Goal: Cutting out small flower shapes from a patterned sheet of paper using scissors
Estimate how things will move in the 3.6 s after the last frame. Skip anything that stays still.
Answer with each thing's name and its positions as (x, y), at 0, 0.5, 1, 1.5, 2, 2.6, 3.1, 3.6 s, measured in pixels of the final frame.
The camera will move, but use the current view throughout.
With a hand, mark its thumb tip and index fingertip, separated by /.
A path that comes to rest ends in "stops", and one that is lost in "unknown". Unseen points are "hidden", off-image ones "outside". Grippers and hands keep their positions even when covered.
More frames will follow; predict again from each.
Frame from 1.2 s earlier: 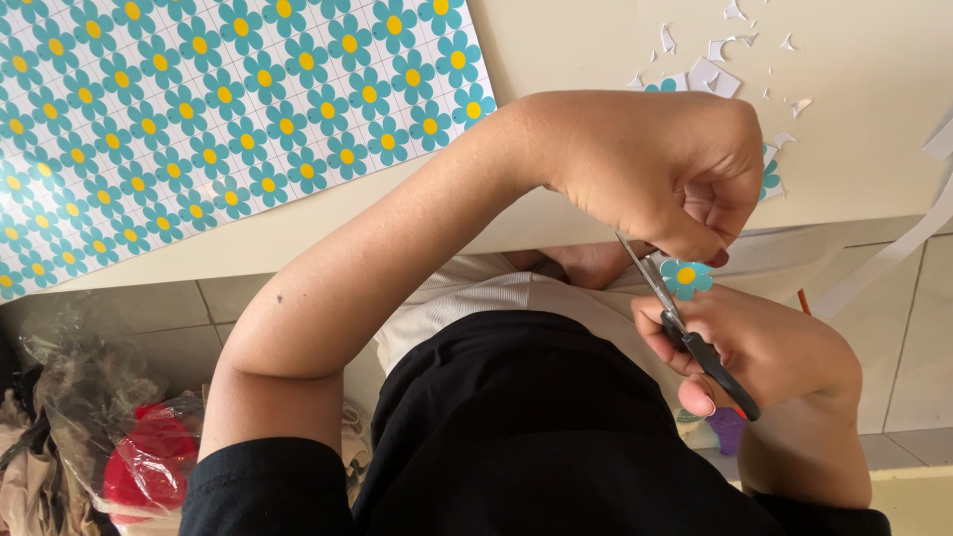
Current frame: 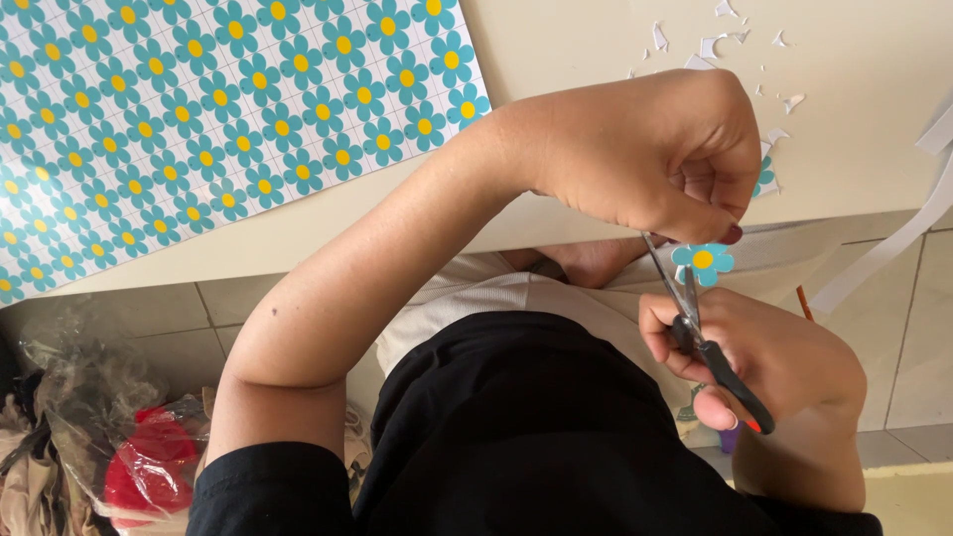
left hand: (719, 233)/(695, 244) (726, 244)/(706, 254) (730, 246)/(706, 260) (730, 256)/(708, 264) (739, 251)/(708, 255) (723, 225)/(707, 249) (725, 220)/(709, 245) (726, 228)/(709, 249)
right hand: (676, 419)/(693, 365) (701, 415)/(687, 366) (699, 413)/(686, 365) (684, 417)/(688, 369) (684, 414)/(691, 364) (688, 394)/(707, 358) (696, 390)/(708, 358) (696, 394)/(709, 360)

